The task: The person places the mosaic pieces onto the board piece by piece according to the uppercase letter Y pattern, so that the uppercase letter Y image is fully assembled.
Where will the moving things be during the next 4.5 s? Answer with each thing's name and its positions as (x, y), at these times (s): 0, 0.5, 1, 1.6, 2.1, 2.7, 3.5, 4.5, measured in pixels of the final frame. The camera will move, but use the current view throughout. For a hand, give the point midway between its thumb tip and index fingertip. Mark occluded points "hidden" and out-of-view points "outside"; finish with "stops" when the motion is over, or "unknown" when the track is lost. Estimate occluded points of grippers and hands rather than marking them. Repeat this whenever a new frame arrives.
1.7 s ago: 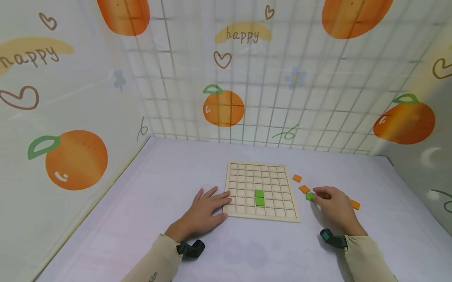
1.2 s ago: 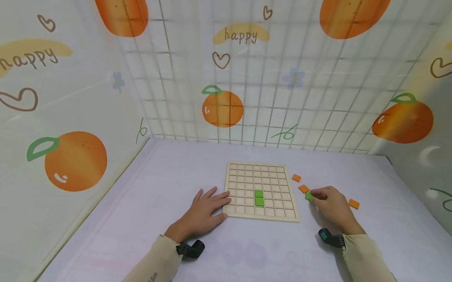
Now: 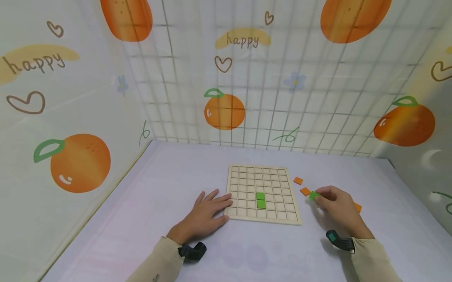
green square mosaic tile: (313, 196) (312, 195) (313, 194) (312, 193) (310, 193) (303, 193) (294, 194) (281, 189)
right hand: (312, 194) (312, 191) (312, 192) (311, 191) (309, 191) (302, 190) (294, 191) (280, 187)

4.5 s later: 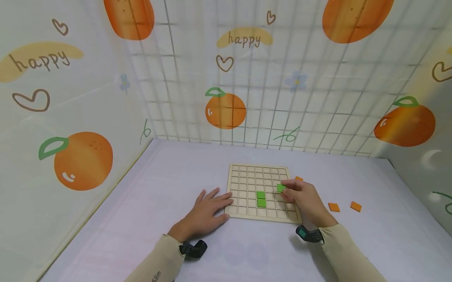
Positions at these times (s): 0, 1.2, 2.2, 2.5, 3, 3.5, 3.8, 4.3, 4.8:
green square mosaic tile: (281, 188) (269, 183) (265, 186) (264, 187) (263, 187) stops
right hand: (280, 186) (268, 182) (264, 185) stops

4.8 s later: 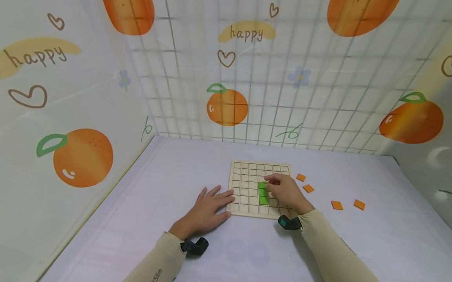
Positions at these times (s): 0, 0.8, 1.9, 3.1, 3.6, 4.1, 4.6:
right hand: (263, 182) (262, 183) (274, 180) (332, 184) (335, 194) (335, 200) (333, 203)

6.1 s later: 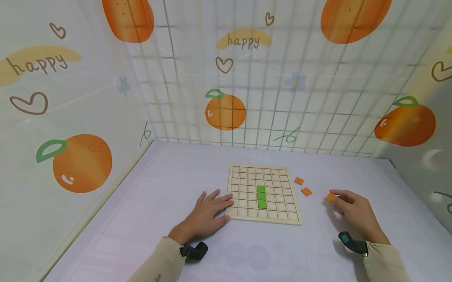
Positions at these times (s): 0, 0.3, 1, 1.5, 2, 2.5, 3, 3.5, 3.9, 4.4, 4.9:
orange square mosaic tile: (331, 197) (330, 195) (330, 195) (327, 195) (325, 193) (318, 194) (312, 195) (308, 194) (301, 194) (295, 195) (287, 192)
right hand: (329, 194) (329, 191) (329, 190) (325, 191) (321, 191) (313, 191) (308, 192) (304, 192) (298, 193) (292, 194) (283, 193)

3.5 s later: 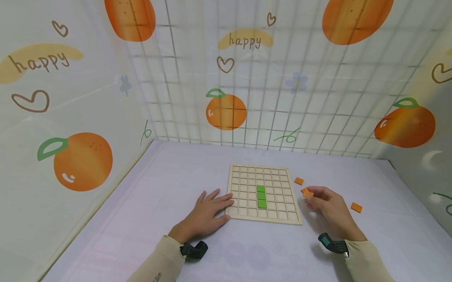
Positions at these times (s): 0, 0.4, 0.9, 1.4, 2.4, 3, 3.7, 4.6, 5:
orange square mosaic tile: (308, 194) (301, 194) (295, 195) (286, 192) (268, 182) (261, 177) (256, 178) (253, 180) (251, 181)
right hand: (304, 192) (298, 193) (292, 194) (283, 192) (266, 182) (259, 175) (255, 176) (252, 178) (250, 179)

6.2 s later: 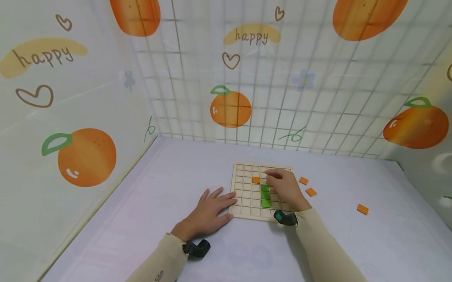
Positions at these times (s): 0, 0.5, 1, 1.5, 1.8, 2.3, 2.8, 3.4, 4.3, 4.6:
right hand: (264, 174) (285, 176) (309, 180) (341, 187) (357, 190) (367, 197) (363, 203) (355, 205) stops

